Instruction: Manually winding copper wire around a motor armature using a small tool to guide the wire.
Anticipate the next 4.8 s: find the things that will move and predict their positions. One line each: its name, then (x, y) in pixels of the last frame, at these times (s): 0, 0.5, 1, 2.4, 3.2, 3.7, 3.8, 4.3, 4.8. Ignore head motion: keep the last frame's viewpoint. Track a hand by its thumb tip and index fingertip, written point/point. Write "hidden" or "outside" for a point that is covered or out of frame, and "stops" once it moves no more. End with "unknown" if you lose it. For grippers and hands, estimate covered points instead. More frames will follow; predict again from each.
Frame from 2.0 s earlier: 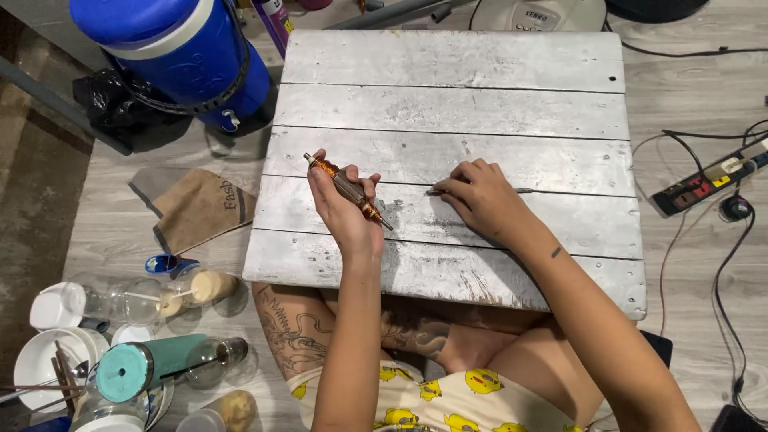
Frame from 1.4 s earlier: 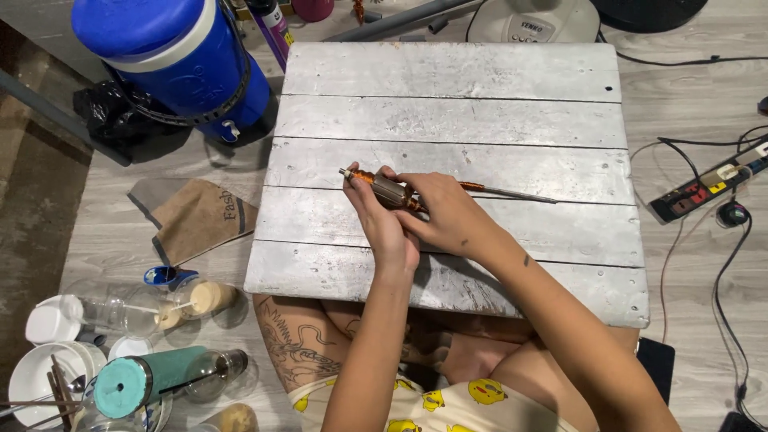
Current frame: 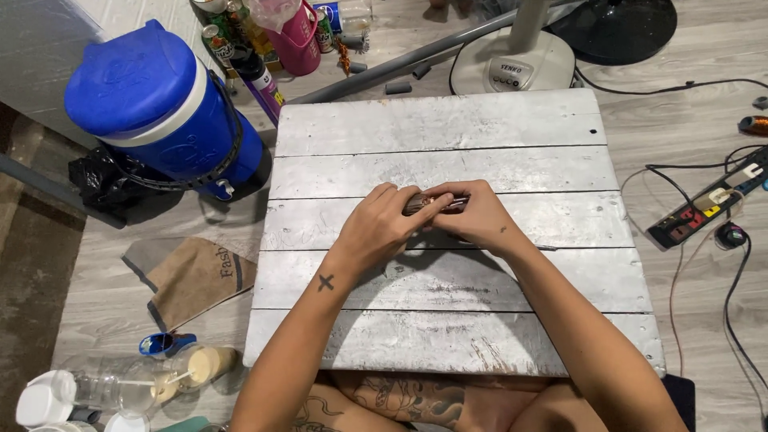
copper-wound motor armature: (415, 205) (401, 197) (399, 194) (406, 207) (419, 222) (403, 204) (404, 206) (412, 215) (398, 198)
thin metal rod tool wrapped with copper wire: (538, 248) (538, 248) (538, 248) (510, 230) (523, 223) (514, 234) (515, 232) (501, 225) (489, 228)
left hand: (423, 209)/(443, 196) (408, 203)/(423, 182) (407, 202)/(418, 178) (411, 215)/(420, 196) (422, 228)/(434, 212) (405, 214)/(407, 193) (405, 215)/(407, 198) (412, 218)/(423, 205) (408, 206)/(415, 181)
right hand: (425, 220)/(424, 198) (419, 209)/(420, 198) (425, 201)/(420, 203) (426, 221)/(424, 218) (444, 200)/(447, 197) (430, 224)/(433, 221) (434, 220)/(436, 217) (438, 213)/(438, 208) (431, 211)/(436, 212)

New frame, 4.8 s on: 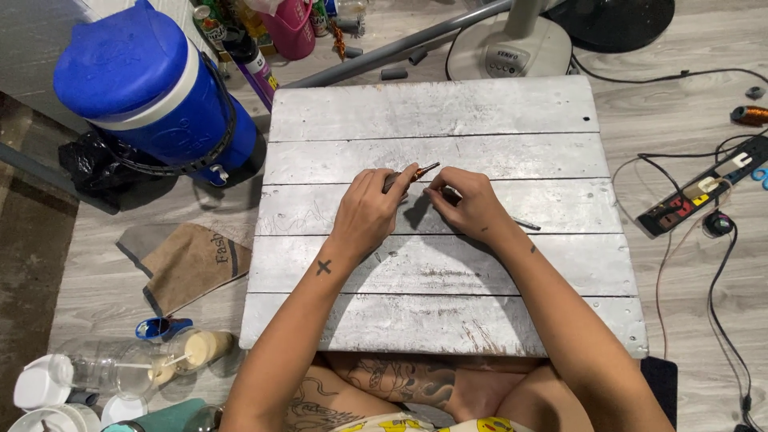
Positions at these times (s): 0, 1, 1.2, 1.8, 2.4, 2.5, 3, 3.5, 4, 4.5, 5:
copper-wound motor armature: (396, 181) (408, 198) (406, 192) (404, 192) (374, 179) (367, 174) (340, 173) (344, 163) (396, 179) (396, 192) (405, 202)
thin metal rod tool wrapped with copper wire: (486, 208) (477, 204) (481, 205) (482, 210) (518, 208) (533, 205) (546, 226) (556, 242) (546, 230) (532, 215) (532, 215)
left hand: (405, 189)/(413, 164) (399, 206)/(419, 171) (396, 206)/(419, 170) (420, 195)/(416, 185) (388, 174)/(384, 173) (378, 169)/(375, 171) (349, 166)/(352, 171) (355, 155)/(355, 162) (413, 180)/(405, 172) (421, 192)/(407, 179) (425, 204)/(410, 189)
right hand: (429, 194)/(433, 195) (429, 201)/(425, 195) (432, 206)/(424, 194) (433, 205)/(429, 201) (464, 190)/(462, 184) (480, 193)/(477, 187) (607, 191)/(596, 183) (533, 191)/(532, 181) (502, 198)/(500, 173) (427, 200)/(426, 199) (423, 166)/(418, 169)

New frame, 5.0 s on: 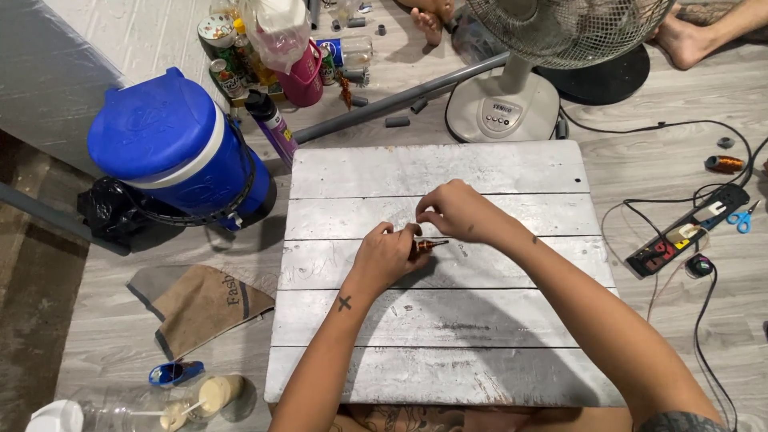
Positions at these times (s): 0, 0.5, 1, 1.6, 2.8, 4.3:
copper-wound motor armature: (408, 247) (394, 234) (409, 252) (418, 270) (407, 238) (393, 244)
left hand: (427, 250)/(413, 235) (407, 237)/(392, 234) (411, 253)/(402, 254) (426, 279)/(415, 264) (401, 236)/(398, 236) (399, 249)/(393, 240)
right hand: (427, 216)/(422, 218) (429, 248)/(427, 251) (426, 254)/(422, 244) (436, 245)/(436, 242) (429, 241)/(430, 239) (430, 247)/(427, 243)

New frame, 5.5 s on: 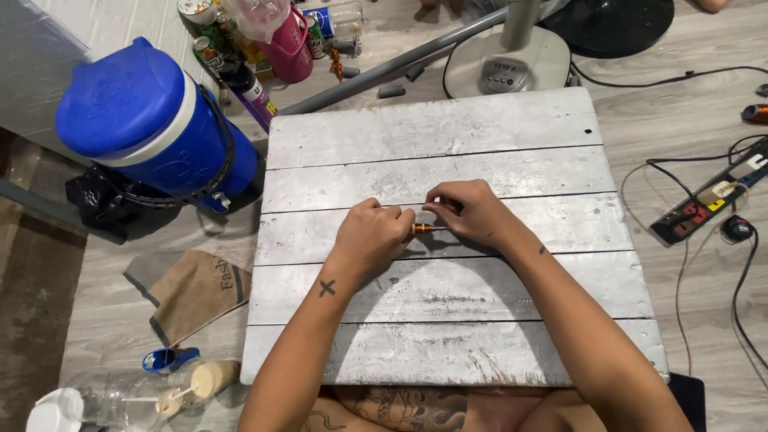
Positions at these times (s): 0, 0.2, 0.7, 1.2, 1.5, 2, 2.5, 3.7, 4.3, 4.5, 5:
copper-wound motor armature: (408, 228) (406, 224) (390, 208) (389, 210) (365, 198) (322, 185) (300, 181) (386, 214) (389, 213) (384, 206) (388, 213)
left hand: (406, 225)/(401, 227) (399, 225)/(395, 223) (402, 209)/(388, 197) (411, 211)/(402, 204) (389, 190)/(385, 195) (335, 166)/(343, 188) (310, 162)/(322, 181) (410, 216)/(396, 214) (405, 223)/(387, 209) (403, 215)/(387, 202) (401, 227)/(386, 211)
right hand: (431, 205)/(428, 203) (426, 211)/(420, 206) (420, 216)/(419, 215) (420, 213)/(420, 212) (419, 210)/(416, 208) (476, 227)/(467, 210) (599, 202)/(584, 193) (420, 214)/(416, 216) (404, 211)/(407, 205) (407, 218)/(408, 212) (419, 220)/(415, 217)

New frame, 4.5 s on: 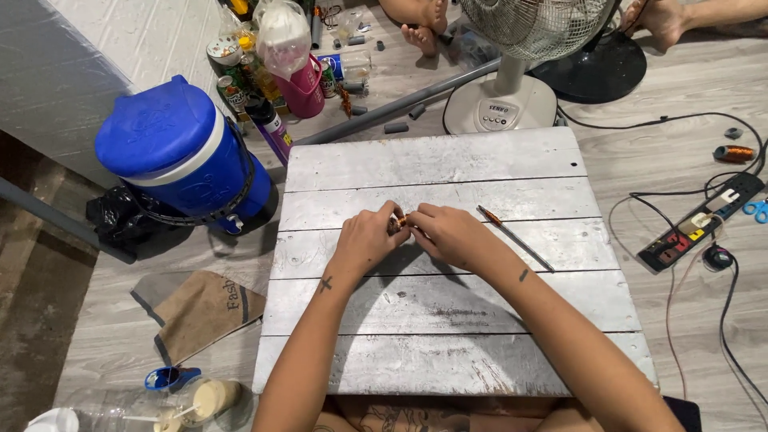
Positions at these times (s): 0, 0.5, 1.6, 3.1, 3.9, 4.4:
copper-wound motor armature: (394, 223) (397, 229) (399, 230) (399, 236) stops
left hand: (411, 231)/(396, 220) (409, 242)/(395, 228) (410, 238)/(400, 219) (412, 245)/(393, 228) (409, 248)/(396, 225) (415, 250)/(403, 227)
right hand: (415, 232)/(417, 227) (427, 234)/(423, 232) (421, 245)/(422, 241) (424, 242)/(425, 240) (424, 247)/(425, 243) (436, 240)/(434, 239)

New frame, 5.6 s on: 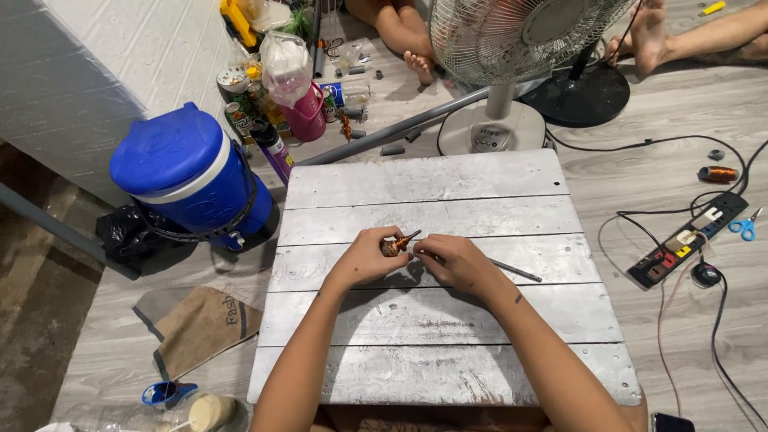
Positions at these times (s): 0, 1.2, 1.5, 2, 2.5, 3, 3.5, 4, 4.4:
copper-wound motor armature: (391, 245) (401, 273) (409, 274) (396, 248) (390, 241) (372, 225) (356, 219) (326, 219) (342, 218)
thin metal rod tool wrapped with copper wire: (487, 260) (491, 263) (490, 265) (485, 266) (486, 267) (476, 259) (470, 235) (521, 230) (525, 233)
left hand: (410, 258)/(402, 252) (420, 285)/(413, 287) (428, 282)/(415, 280) (412, 254)/(404, 252) (412, 234)/(404, 255) (392, 219)/(387, 237) (372, 207)/(374, 224) (333, 194)/(338, 211) (359, 208)/(358, 227)
right hand: (422, 257)/(418, 254) (429, 250)/(425, 250) (427, 248)/(424, 248) (423, 254)/(421, 255) (425, 254)/(423, 251) (442, 247)/(439, 241) (451, 225)/(449, 220) (493, 214)/(491, 205) (507, 226)/(509, 200)

